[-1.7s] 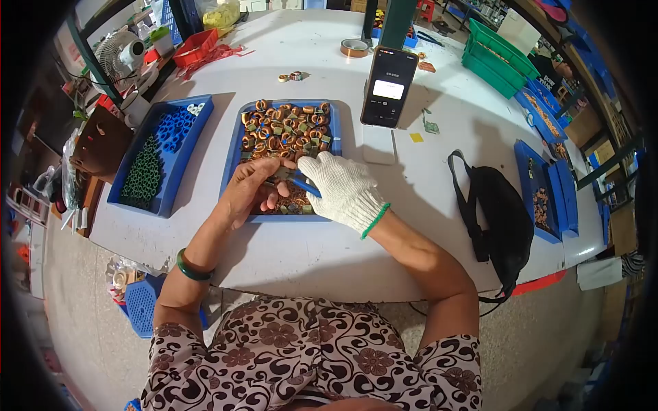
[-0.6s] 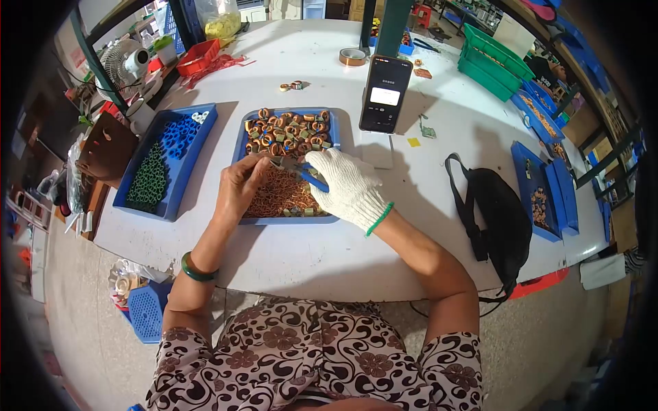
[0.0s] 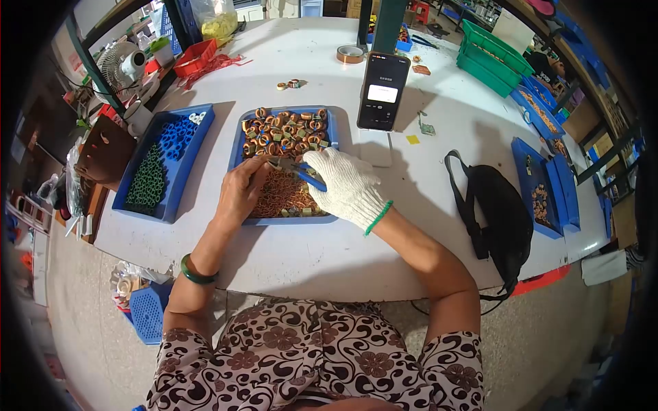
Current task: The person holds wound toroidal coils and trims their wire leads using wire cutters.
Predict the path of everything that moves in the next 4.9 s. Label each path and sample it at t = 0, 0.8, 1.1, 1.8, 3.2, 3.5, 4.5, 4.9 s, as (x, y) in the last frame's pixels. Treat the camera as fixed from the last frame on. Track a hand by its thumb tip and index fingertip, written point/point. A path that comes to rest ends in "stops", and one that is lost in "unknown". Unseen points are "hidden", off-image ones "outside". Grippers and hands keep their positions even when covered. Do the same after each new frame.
copper-wound toroidal coil: (273, 161) (253, 156) (262, 153) (266, 158) stops
left hand: (267, 166)/(269, 159) (248, 154)/(264, 144) (254, 156)/(269, 145) (259, 162)/(272, 146) (259, 162)/(275, 149) stops
right hand: (311, 182)/(313, 163) (315, 182)/(313, 160) (315, 180)/(316, 162) (320, 177)/(312, 150) stops

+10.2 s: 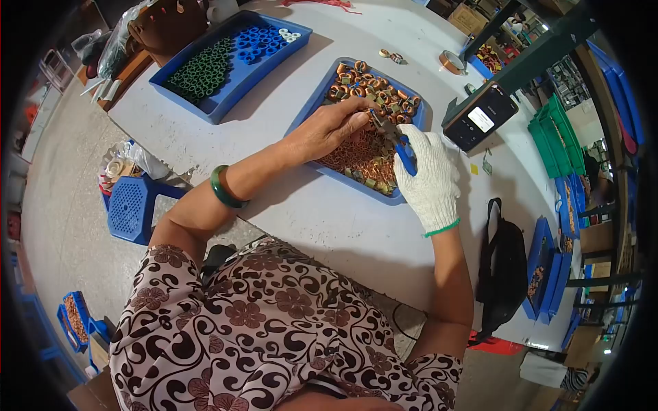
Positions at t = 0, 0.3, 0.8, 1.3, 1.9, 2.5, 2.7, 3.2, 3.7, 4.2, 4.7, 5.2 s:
copper-wound toroidal coil: (372, 113) (371, 115) (372, 118) (374, 121) (373, 122) (373, 120) (373, 120) (372, 121) (372, 118) (372, 118) (372, 119) (371, 131)
left hand: (369, 116)/(376, 109) (369, 119)/(374, 112) (369, 121)/(373, 113) (370, 121)/(376, 114) (368, 124)/(376, 114) (368, 125)/(374, 114) (367, 124)/(373, 114) (366, 124)/(371, 112) (365, 118)/(373, 111) (367, 116)/(378, 118) (367, 125)/(376, 118) (363, 142)/(367, 127)
right hand: (400, 160)/(405, 127) (397, 164)/(403, 130) (398, 165)/(402, 135) (398, 167)/(401, 136) (394, 164)/(397, 138) (397, 157)/(399, 131) (398, 159)/(401, 133) (395, 159)/(398, 137) (403, 156)/(407, 130) (398, 158)/(402, 127) (398, 160)/(403, 133) (403, 171)/(405, 143)

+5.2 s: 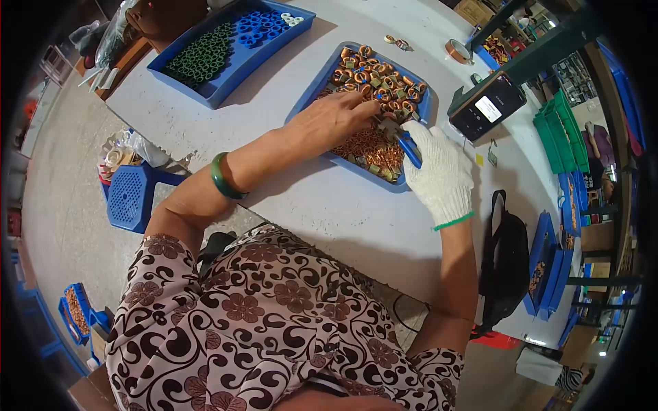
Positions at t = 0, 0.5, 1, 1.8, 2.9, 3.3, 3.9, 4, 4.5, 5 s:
blue-handled wire cutters: (401, 138) (413, 127) (407, 129) (407, 131) (404, 136) (399, 137) (402, 132) stops
copper-wound toroidal coil: (376, 116) (376, 95) (377, 96) (380, 98) (373, 117) (371, 118) (376, 97) (371, 95) (373, 95) (376, 102)
left hand: (367, 127)/(372, 112) (372, 98)/(381, 98) (373, 96)/(382, 99) (375, 93)/(379, 105) (370, 96)/(370, 119) (372, 100)/(371, 124) (371, 98)/(378, 95) (368, 95)/(375, 90) (370, 100)/(377, 91) (375, 104)/(382, 99)
right hand: (409, 158)/(411, 129) (413, 146)/(418, 115) (409, 149)/(414, 114) (407, 147)/(411, 118) (408, 150)/(409, 119) (400, 152)/(406, 126) (407, 151)/(412, 124) (408, 152)/(413, 123) (412, 149)/(416, 115) (406, 150)/(412, 119)

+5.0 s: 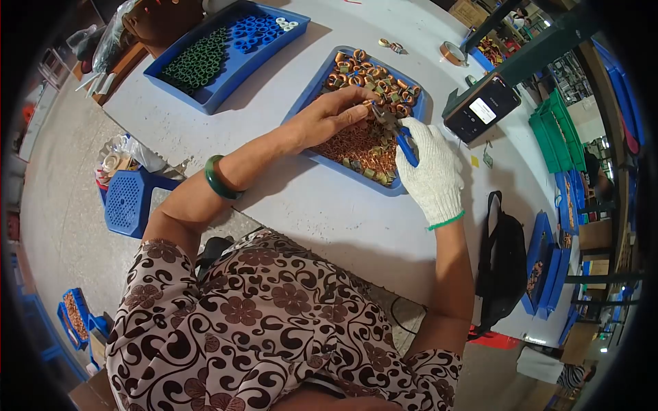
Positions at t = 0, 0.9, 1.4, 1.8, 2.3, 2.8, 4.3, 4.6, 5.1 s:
left hand: (369, 108)/(376, 103) (367, 113)/(376, 103) (366, 116)/(377, 109) (363, 114)/(370, 108) (364, 108)/(374, 102) (367, 104)/(366, 119) (360, 93)/(357, 118) (363, 95)/(364, 114) (362, 100)/(371, 111)

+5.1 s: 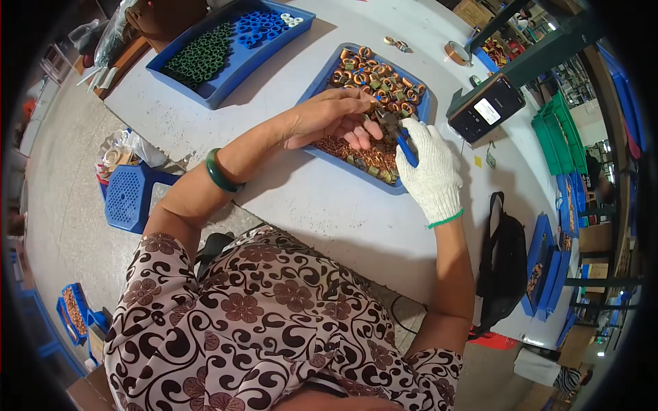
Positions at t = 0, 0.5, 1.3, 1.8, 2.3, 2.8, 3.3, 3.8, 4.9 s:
copper-wound toroidal coil: (374, 109) (370, 119) (378, 101) (377, 107) (374, 108) (370, 109) (374, 108) (368, 115) (369, 97)
left hand: (368, 97)/(376, 109) (372, 104)/(373, 123) (375, 107)/(384, 94) (373, 111)/(380, 101) (369, 114)/(377, 103) (363, 118)/(374, 100) (370, 115)/(374, 99) (367, 130)/(376, 111) (365, 101)/(370, 91)

